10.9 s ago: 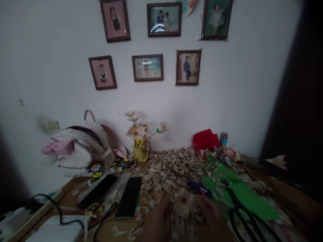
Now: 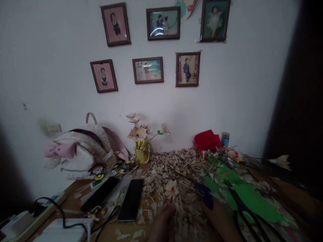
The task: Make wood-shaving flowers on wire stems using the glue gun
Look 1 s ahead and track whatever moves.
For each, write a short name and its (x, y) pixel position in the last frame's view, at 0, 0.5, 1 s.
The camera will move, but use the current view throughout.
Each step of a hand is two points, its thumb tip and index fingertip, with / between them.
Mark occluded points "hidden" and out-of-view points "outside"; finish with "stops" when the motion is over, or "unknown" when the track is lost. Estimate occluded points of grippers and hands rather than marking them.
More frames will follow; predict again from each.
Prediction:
wood-shaving flower on wire stem: (172, 190) (173, 190) (179, 192)
left hand: (175, 204)/(171, 213) (176, 204)/(173, 213) (180, 210)/(177, 216)

